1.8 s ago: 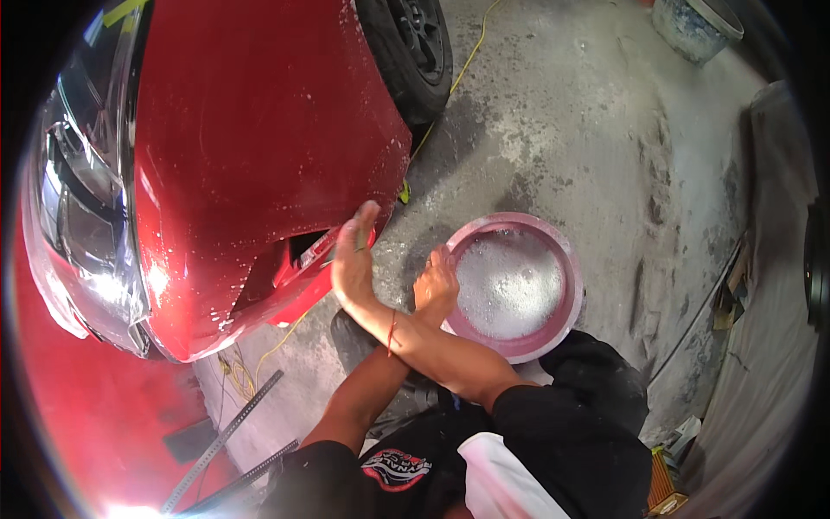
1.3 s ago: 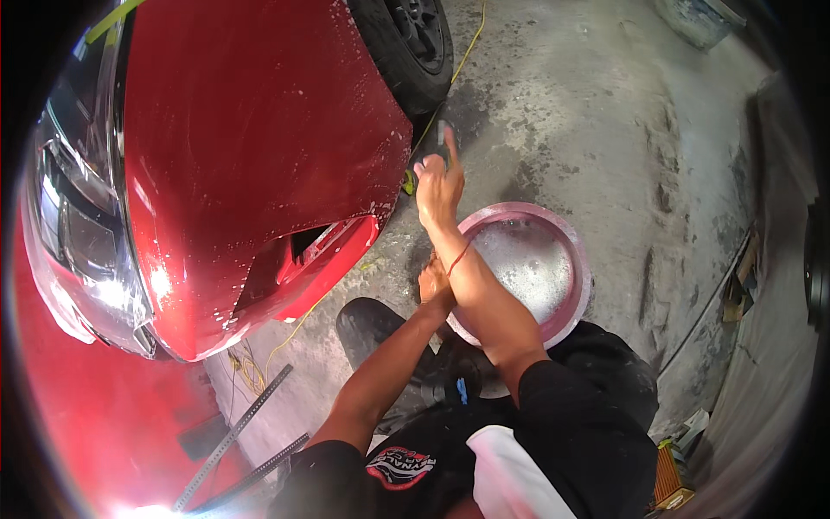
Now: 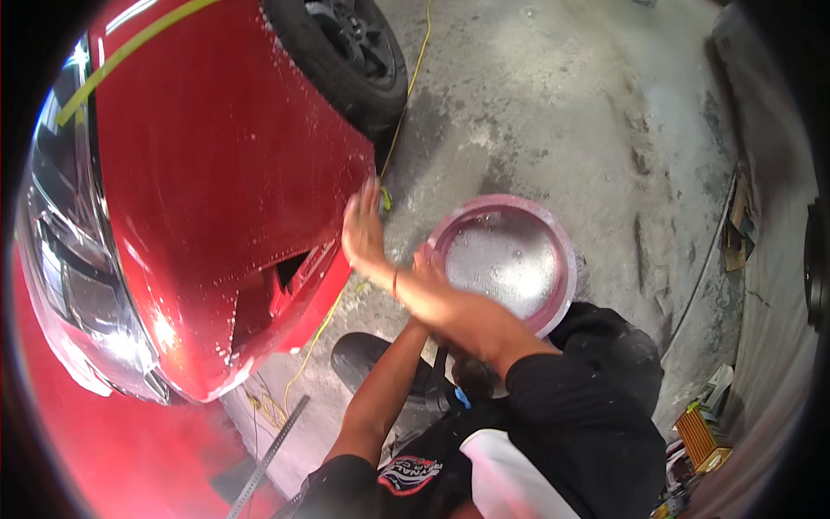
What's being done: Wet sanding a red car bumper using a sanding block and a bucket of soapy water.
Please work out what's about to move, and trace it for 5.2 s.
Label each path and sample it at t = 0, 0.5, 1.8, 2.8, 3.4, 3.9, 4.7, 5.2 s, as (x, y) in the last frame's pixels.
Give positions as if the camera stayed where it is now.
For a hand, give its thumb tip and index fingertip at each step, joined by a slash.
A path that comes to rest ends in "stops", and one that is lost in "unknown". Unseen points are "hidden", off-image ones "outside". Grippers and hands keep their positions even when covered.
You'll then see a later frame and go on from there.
grey sanding block: (362, 211) (345, 210) (243, 260) (164, 235) (146, 98) (159, 175) (230, 135) (345, 220)
left hand: (440, 258)/(424, 241) (430, 258)/(415, 245) (441, 249)/(437, 243) (454, 236)/(450, 235) (455, 238)/(447, 236) (447, 245)/(440, 240) (444, 255)/(435, 246) (442, 270)/(398, 254)
right hand: (347, 212)/(363, 186) (329, 221)/(342, 191) (235, 308)/(220, 247) (153, 258)/(140, 174) (119, 119)/(135, 48) (166, 214)/(132, 151) (216, 149)/(201, 77) (352, 236)/(330, 218)

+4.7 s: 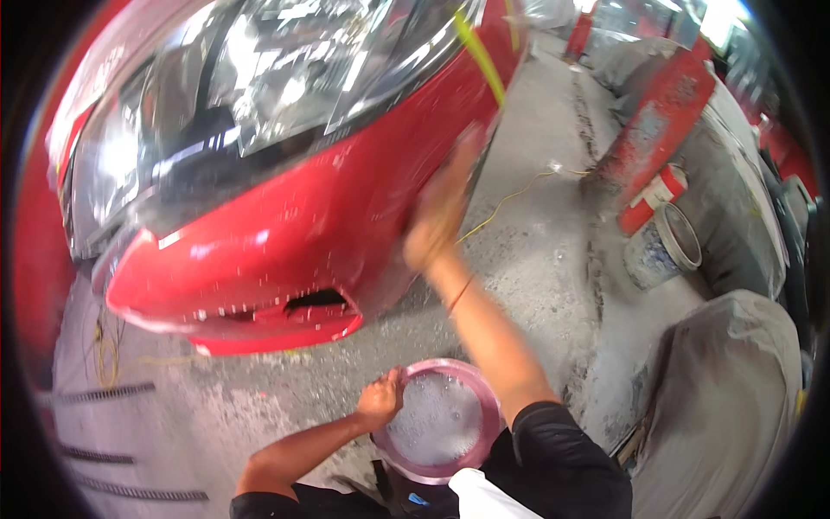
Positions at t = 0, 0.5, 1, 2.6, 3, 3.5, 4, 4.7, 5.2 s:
grey sanding block: (441, 192) (402, 309) (422, 388) (391, 185) (393, 138) (441, 101) (378, 180) (407, 148) (446, 123)
left hand: (401, 383)/(396, 371) (416, 393)/(388, 359) (445, 393)/(394, 383) (400, 221)/(423, 162) (384, 177)/(411, 123) (436, 130)/(460, 85) (395, 182)/(404, 128) (420, 157)/(438, 109) (447, 160)/(460, 120)
right hand: (427, 188)/(469, 140) (402, 325)/(387, 297) (402, 383)/(402, 384) (406, 350)/(405, 330) (373, 376)/(377, 366) (362, 383)/(372, 380) (370, 409)/(381, 391) (372, 405)/(386, 393) (370, 402)/(380, 390)

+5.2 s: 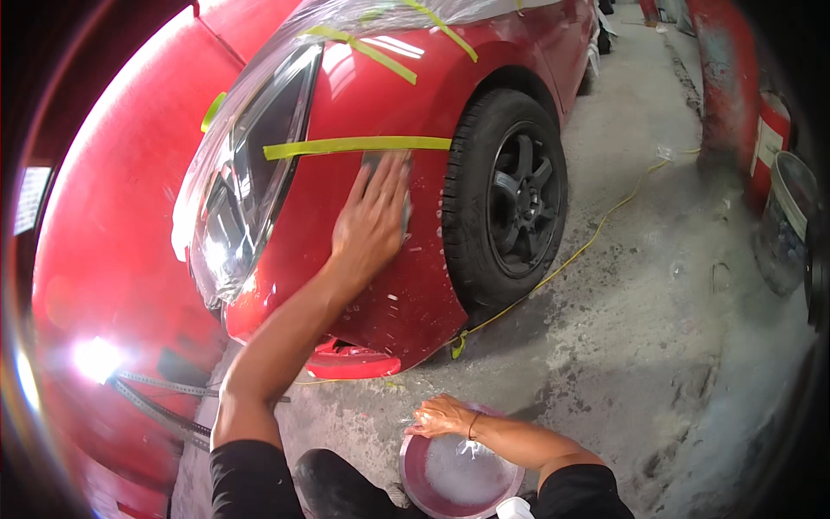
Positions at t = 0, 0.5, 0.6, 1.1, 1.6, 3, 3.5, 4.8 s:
grey sanding block: (386, 191) (386, 296) (397, 225) (380, 242) (322, 248) (406, 270) (359, 322) (293, 298)
left hand: (404, 220)/(401, 181) (408, 289)/(403, 254) (412, 235)/(407, 196) (397, 266)/(389, 227) (353, 264)/(322, 227) (407, 302)/(410, 266) (384, 330)/(382, 299) (327, 291)/(293, 262)

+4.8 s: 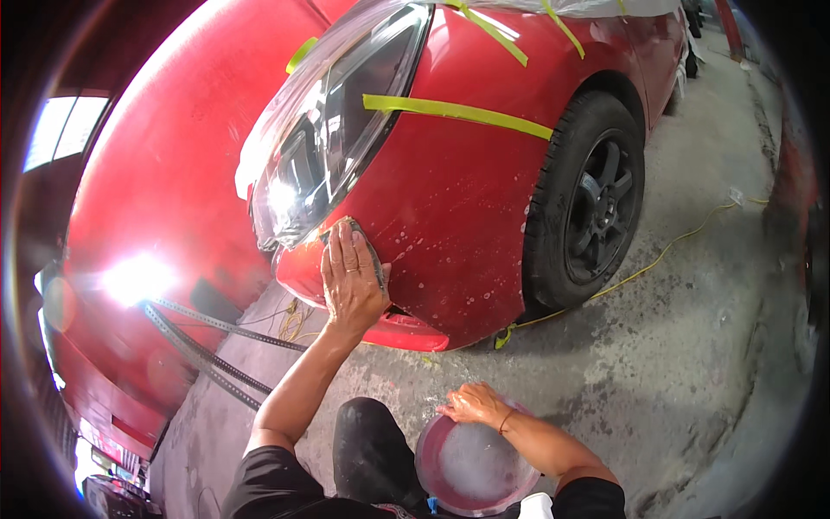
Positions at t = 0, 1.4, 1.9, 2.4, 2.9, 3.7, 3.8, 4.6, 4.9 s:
grey sanding block: (357, 256) (455, 232) (488, 369) (499, 435) (461, 286) (504, 304) (487, 278) (511, 300) (514, 307)
left hand: (393, 255)/(364, 218) (469, 255)/(467, 217) (476, 358)/(483, 361) (488, 409)/(494, 392) (482, 415)/(490, 397) (461, 422)/(468, 406) (456, 420)/(466, 402) (469, 422)/(478, 403) (459, 413)/(468, 393)
right hand: (441, 409)/(460, 405) (441, 405)/(460, 400) (480, 374)/(491, 362) (493, 447)/(496, 444) (450, 278)/(486, 256) (499, 285)/(524, 290) (484, 259)/(515, 261) (508, 286)/(527, 293) (494, 289)/(508, 295)

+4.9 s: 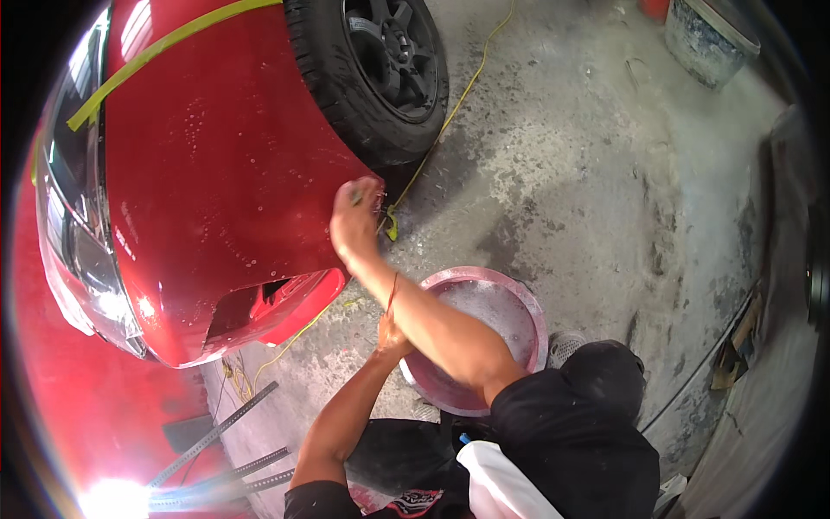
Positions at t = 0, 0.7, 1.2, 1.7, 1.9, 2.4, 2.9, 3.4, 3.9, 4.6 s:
grey sanding block: (358, 197) (310, 209) (270, 121) (275, 119) (283, 35) (252, 68) (277, 105) (298, 176) (301, 214) (337, 221)
left hand: (406, 327)/(395, 305) (417, 329)/(407, 303) (419, 308)/(409, 293) (418, 303)/(411, 291) (422, 300)/(414, 288) (420, 303)/(410, 288) (419, 304)/(409, 292) (410, 319)/(405, 308) (418, 324)/(412, 302) (409, 321)/(404, 302)
right hand: (324, 198)/(344, 193) (282, 202)/(314, 168) (257, 149)/(278, 94) (250, 103)/(272, 56) (255, 62)/(279, 24) (229, 81)/(250, 30) (259, 110)/(286, 69) (271, 172)/(300, 137) (306, 195)/(333, 173) (335, 193)/(360, 189)

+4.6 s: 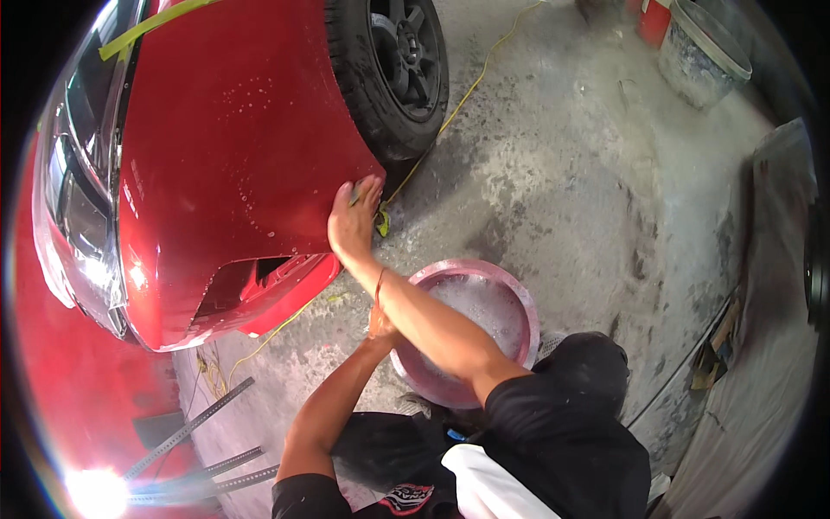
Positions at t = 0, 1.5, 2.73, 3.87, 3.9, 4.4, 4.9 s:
grey sanding block: (357, 199) (355, 242) (334, 253) (344, 207) (330, 235) (321, 173) (297, 63)
left hand: (413, 308)/(410, 289) (373, 355)/(360, 337) (373, 351)/(361, 333) (382, 353)/(368, 335) (384, 354)/(370, 336) (393, 352)/(378, 328) (432, 290)/(423, 269)
right hand: (361, 170)/(382, 171) (332, 233)/(369, 199) (314, 244)/(348, 204) (321, 210)/(353, 170) (311, 232)/(339, 187) (297, 170)/(326, 119) (263, 91)/(293, 34)

